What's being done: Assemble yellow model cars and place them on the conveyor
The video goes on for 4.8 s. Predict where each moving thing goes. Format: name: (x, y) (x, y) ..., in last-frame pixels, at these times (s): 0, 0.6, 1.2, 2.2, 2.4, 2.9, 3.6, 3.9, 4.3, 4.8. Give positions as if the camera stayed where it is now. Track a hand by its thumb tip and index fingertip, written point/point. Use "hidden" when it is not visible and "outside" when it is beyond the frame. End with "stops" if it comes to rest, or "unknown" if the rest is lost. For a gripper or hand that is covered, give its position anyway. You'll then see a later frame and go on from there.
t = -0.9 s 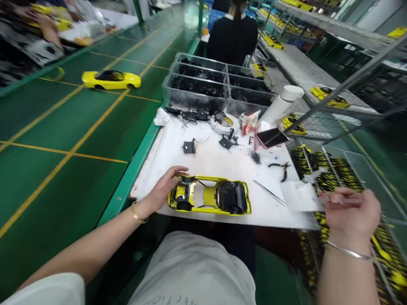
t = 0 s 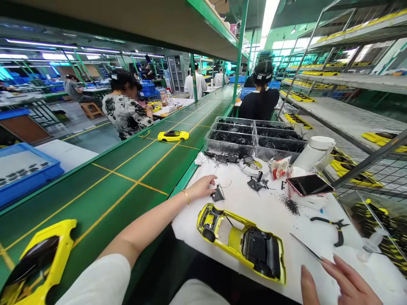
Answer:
black plastic part with wires: (218, 194) (221, 191) hidden (242, 243) (240, 243) (239, 243) (239, 245) (240, 245) (242, 246) (242, 240)
left hand: (215, 192)/(218, 179) (214, 185)/(218, 188) (232, 254)/(255, 249) (234, 244)/(236, 245) (234, 245)/(230, 247) (234, 246)/(236, 247) (234, 243)/(234, 243) (233, 244)/(235, 248) (215, 275)/(240, 246) (218, 263)/(239, 248)

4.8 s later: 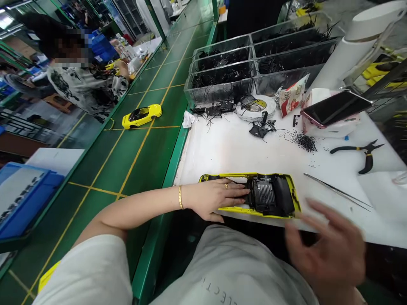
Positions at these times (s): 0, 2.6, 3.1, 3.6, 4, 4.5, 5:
yellow model car body: (250, 195) (49, 205) stops
yellow model car body: (142, 116) (127, 124) (133, 132) (207, 165) (249, 202) (241, 203) (243, 205)
left hand: (226, 221)/(247, 203) (129, 135)/(118, 131) (161, 134)/(148, 133) (216, 218)/(207, 177) (255, 191)/(248, 162) (245, 141)/(239, 153) (244, 138)/(242, 151)

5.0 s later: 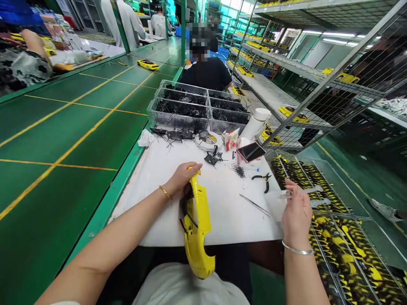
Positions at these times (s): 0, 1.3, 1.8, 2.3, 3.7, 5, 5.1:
yellow model car body: (197, 226) (200, 222) (197, 221) (197, 223) (199, 213) stops
clear glue syringe: (290, 195) (230, 178) (291, 174) (289, 203) (294, 191) stops
metal tweezers: (255, 205) (255, 205) (255, 205) (255, 205) (269, 196) (229, 174) (229, 174)
right hand: (296, 187)/(287, 186) (239, 163)/(219, 187) (300, 171)/(282, 181) (273, 198)/(278, 186) (255, 190)/(256, 190) (213, 172)/(214, 168) (213, 171)/(215, 168)

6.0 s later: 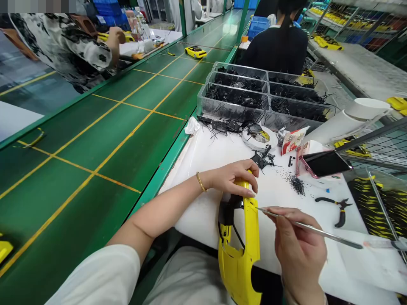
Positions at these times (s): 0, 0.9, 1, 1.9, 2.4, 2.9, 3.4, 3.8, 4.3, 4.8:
yellow model car body: (240, 244) (241, 244) (241, 244) (242, 242) (239, 249) (272, 272) (257, 230) (263, 240) (236, 230) (234, 228)
clear glue syringe: (385, 243) (385, 243) (385, 243) (385, 243) (385, 243) (385, 243) outside (370, 263) (272, 232) (267, 230)
metal tweezers: (310, 228) (300, 234) (301, 234) (320, 237) (323, 241) stops
left hand: (256, 198)/(257, 194) (256, 211)/(250, 198) (256, 213)/(250, 198) (255, 214)/(248, 198) (253, 216)/(247, 198) (237, 246)/(251, 212) (216, 240)/(244, 210) (223, 243)/(248, 208) (210, 207)/(215, 194) (209, 209)/(215, 196)
right hand: (279, 215)/(285, 214) (272, 223)/(278, 223) (271, 223)/(278, 223) (315, 241)/(320, 232) (253, 230)/(238, 225) (276, 285)/(256, 239) outside unknown

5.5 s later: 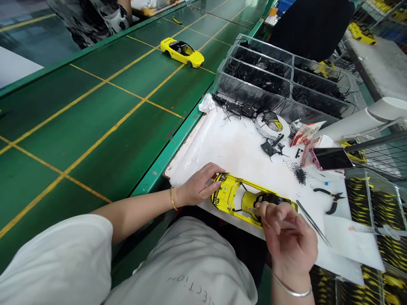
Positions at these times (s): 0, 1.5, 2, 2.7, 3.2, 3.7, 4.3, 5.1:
yellow model car body: (249, 204) (255, 211) (255, 211) (255, 211) (255, 211) (255, 211) (259, 208) (260, 208)
black plastic part with wires: hidden hidden (254, 112) (277, 201) (288, 200) (282, 213) (261, 209) hidden
clear glue syringe: (280, 220) hidden outside stops
left hand: (220, 183)/(227, 174) (207, 160)/(205, 167) (238, 114)/(246, 112) (270, 199)/(311, 186) (273, 212)/(285, 203) (270, 227)/(286, 228) (251, 214)/(249, 213) unknown

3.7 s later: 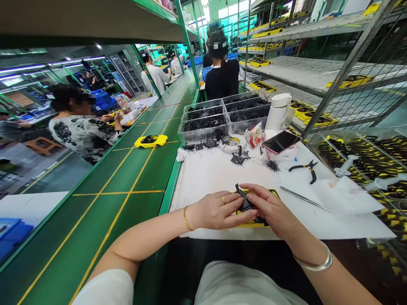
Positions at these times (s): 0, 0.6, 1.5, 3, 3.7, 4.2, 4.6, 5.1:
yellow model car body: (250, 213) (245, 209) (247, 209) (245, 208) (238, 205) (224, 209) (235, 208) (233, 207)
black plastic part with wires: (245, 201) (247, 209) hidden (252, 215) hidden hidden hidden hidden
yellow and black car insert: hidden hidden hidden outside (231, 208) (219, 208) (212, 208) (212, 206)
left hand: (242, 216)/(250, 210) (239, 217)/(241, 218) unknown
right hand: (244, 192)/(239, 187) (276, 201)/(275, 193) (275, 202)/(273, 197) outside (246, 229)/(234, 219) (222, 214)/(212, 198) (218, 210)/(209, 198) (215, 208)/(209, 197)

